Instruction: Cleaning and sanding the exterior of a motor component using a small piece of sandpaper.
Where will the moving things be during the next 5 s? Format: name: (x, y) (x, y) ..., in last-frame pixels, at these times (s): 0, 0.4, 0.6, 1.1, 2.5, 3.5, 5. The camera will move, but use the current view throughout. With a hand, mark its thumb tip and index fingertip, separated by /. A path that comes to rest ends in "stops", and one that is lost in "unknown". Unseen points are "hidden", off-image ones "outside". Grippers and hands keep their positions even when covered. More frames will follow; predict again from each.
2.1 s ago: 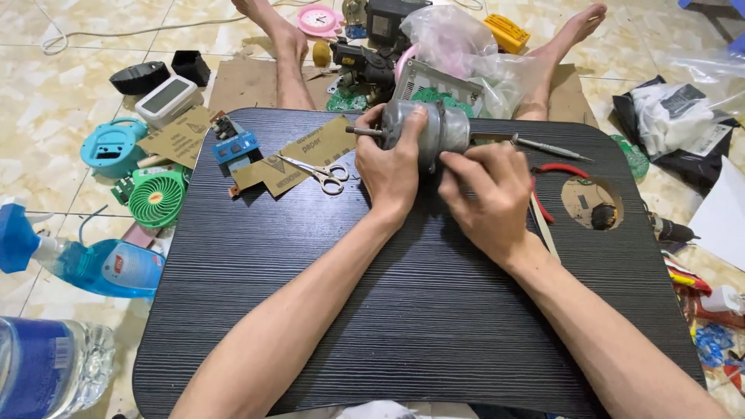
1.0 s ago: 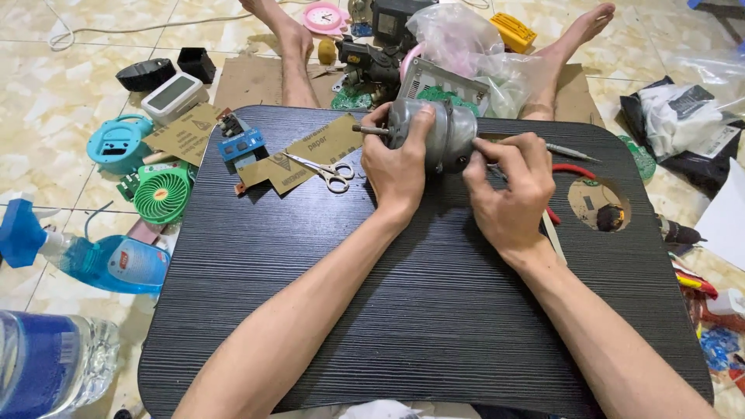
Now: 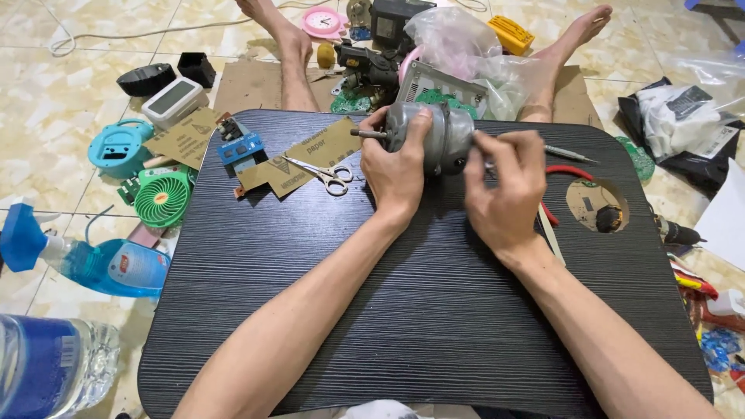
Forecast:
left hand: (432, 112)/(391, 109) (432, 112)/(391, 109) (433, 114)/(395, 109) (433, 113)/(396, 109) (434, 114)/(406, 107) stops
right hand: (477, 145)/(472, 135) (466, 148)/(465, 139) (468, 149)/(467, 139) (473, 147)/(469, 141) (477, 143)/(469, 134) (462, 161)/(453, 150) (462, 163)/(453, 154)

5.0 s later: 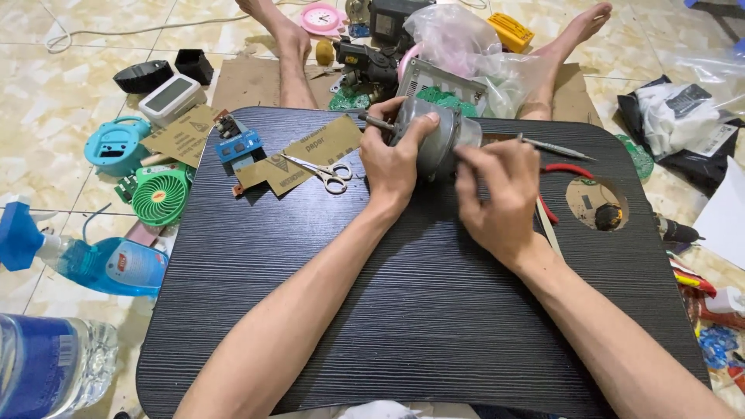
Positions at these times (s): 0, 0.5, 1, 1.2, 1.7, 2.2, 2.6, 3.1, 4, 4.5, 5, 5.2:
gray metal fan motor: (438, 137) (439, 137) (438, 139) (438, 139) (440, 139) (440, 138) (438, 138) (435, 133) (429, 126) (444, 111) (447, 119) (451, 116)
small piece of sandpaper: hidden hidden hidden hidden (485, 130) (508, 129) hidden hidden (468, 154) (467, 158) (476, 151) (480, 149)
left hand: (441, 117)/(411, 100) (442, 116)/(412, 100) (441, 116)/(412, 101) (441, 117)/(411, 101) (441, 116)/(413, 100) (439, 114)/(411, 98) (440, 113)/(410, 98) (437, 110)/(408, 99) (410, 80)/(403, 102) (416, 54)/(401, 81) (459, 57)/(438, 101) (465, 100)/(437, 87)
right hand: (463, 159)/(454, 150) (468, 156)/(460, 149) (482, 137)/(474, 132) (484, 138)/(472, 133) (491, 131)/(481, 125) (520, 130)/(506, 125) (484, 158)/(477, 167) (461, 188)/(458, 187) (483, 150)/(475, 150) (466, 161)/(470, 153) (468, 167)/(469, 163) (486, 155)/(484, 150)

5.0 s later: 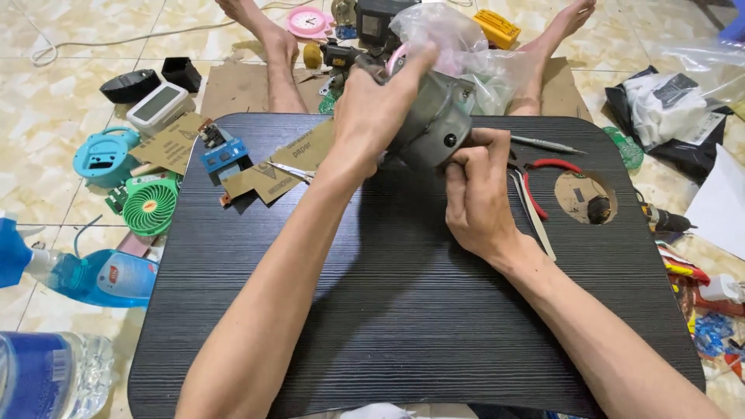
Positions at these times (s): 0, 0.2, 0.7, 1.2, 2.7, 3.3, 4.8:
gray metal fan motor: (424, 116) (428, 114) (413, 132) (409, 136) (405, 144) stops
small piece of sandpaper: (455, 148) (458, 145) (468, 138) (443, 144) (442, 147) hidden hidden
left hand: (429, 55)/(414, 99) (438, 97)/(415, 85) (437, 112)/(404, 112) (425, 105)/(407, 95) (410, 108)/(414, 90) (417, 108)/(410, 93) (417, 113)/(404, 96)
right hand: (448, 164)/(448, 159) (465, 151)/(463, 146) (486, 140)/(477, 135) (444, 144)/(441, 138) (448, 149)/(437, 139) (431, 164)/(420, 153) (433, 160)/(424, 149)

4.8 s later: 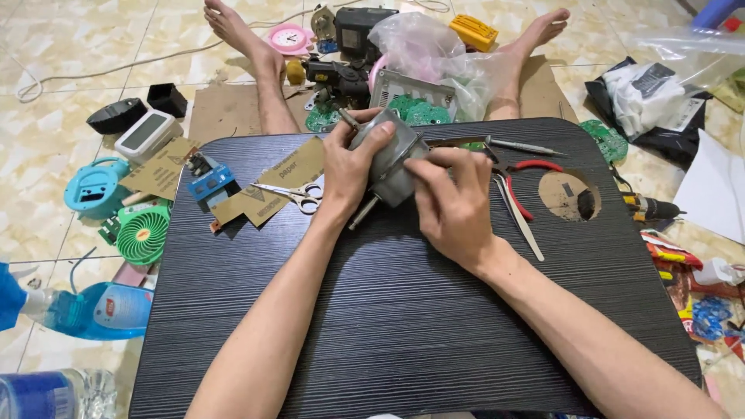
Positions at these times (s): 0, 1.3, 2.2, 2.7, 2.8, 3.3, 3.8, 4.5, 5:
small piece of sandpaper: hidden hidden (424, 156) (422, 161) (426, 159) (414, 176) (427, 166) (426, 159) (434, 157)
left hand: (396, 128)/(383, 112) (393, 129)/(384, 110) (392, 127)/(383, 112) (386, 114)/(385, 113) (389, 112)/(385, 109) (385, 110)/(382, 98) (385, 112)/(380, 103) (387, 111)/(380, 100) (377, 110)/(371, 109)
right hand: (414, 173)/(404, 163) (412, 179)/(398, 169) (433, 158)/(419, 150) (427, 167)/(420, 155) (429, 164)/(427, 148) (419, 181)/(414, 175) (432, 169)/(424, 164) (431, 159)/(421, 153) (444, 159)/(430, 152)

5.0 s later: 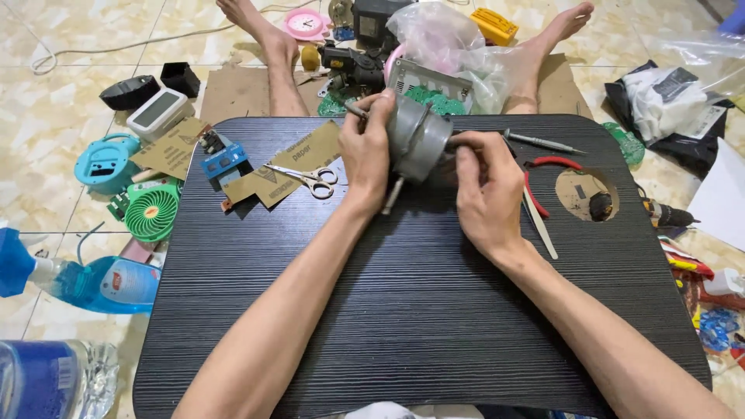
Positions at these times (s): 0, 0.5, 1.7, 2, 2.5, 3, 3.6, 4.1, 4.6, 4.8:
gray metal fan motor: (412, 137) (431, 143) (423, 148) (423, 145) (409, 140) (398, 134) (397, 140) stops
small piece of sandpaper: (453, 145) (487, 130) hidden hidden (454, 145) (434, 148) (424, 159) stops
left hand: (396, 95)/(389, 95) (330, 87)/(397, 93) (398, 121)/(409, 102) (419, 128)/(399, 101) (441, 126)/(396, 103) (423, 120)/(372, 110) (396, 107)/(379, 93) (392, 114)/(381, 113) (384, 109)/(376, 113) (382, 109)/(375, 114)
right hand: (463, 148)/(449, 140) (491, 131)/(479, 127) (485, 145)/(476, 140) (482, 107)/(470, 106) (460, 146)/(454, 142) (439, 153)/(432, 140) (429, 164)/(422, 152) stops

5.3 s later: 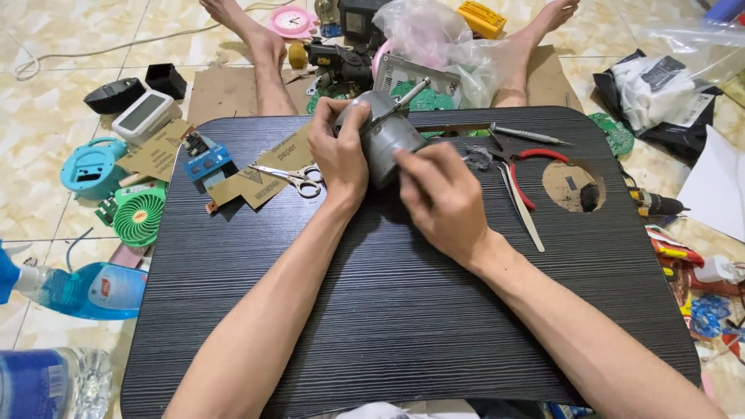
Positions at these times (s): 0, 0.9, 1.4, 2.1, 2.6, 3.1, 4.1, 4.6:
right hand: (404, 168)/(392, 155) (419, 149)/(405, 136) (430, 144)/(415, 130) (421, 160)/(407, 140) (408, 168)/(400, 155) (400, 170)/(388, 160) (410, 156)/(402, 146) (413, 155)/(403, 142)

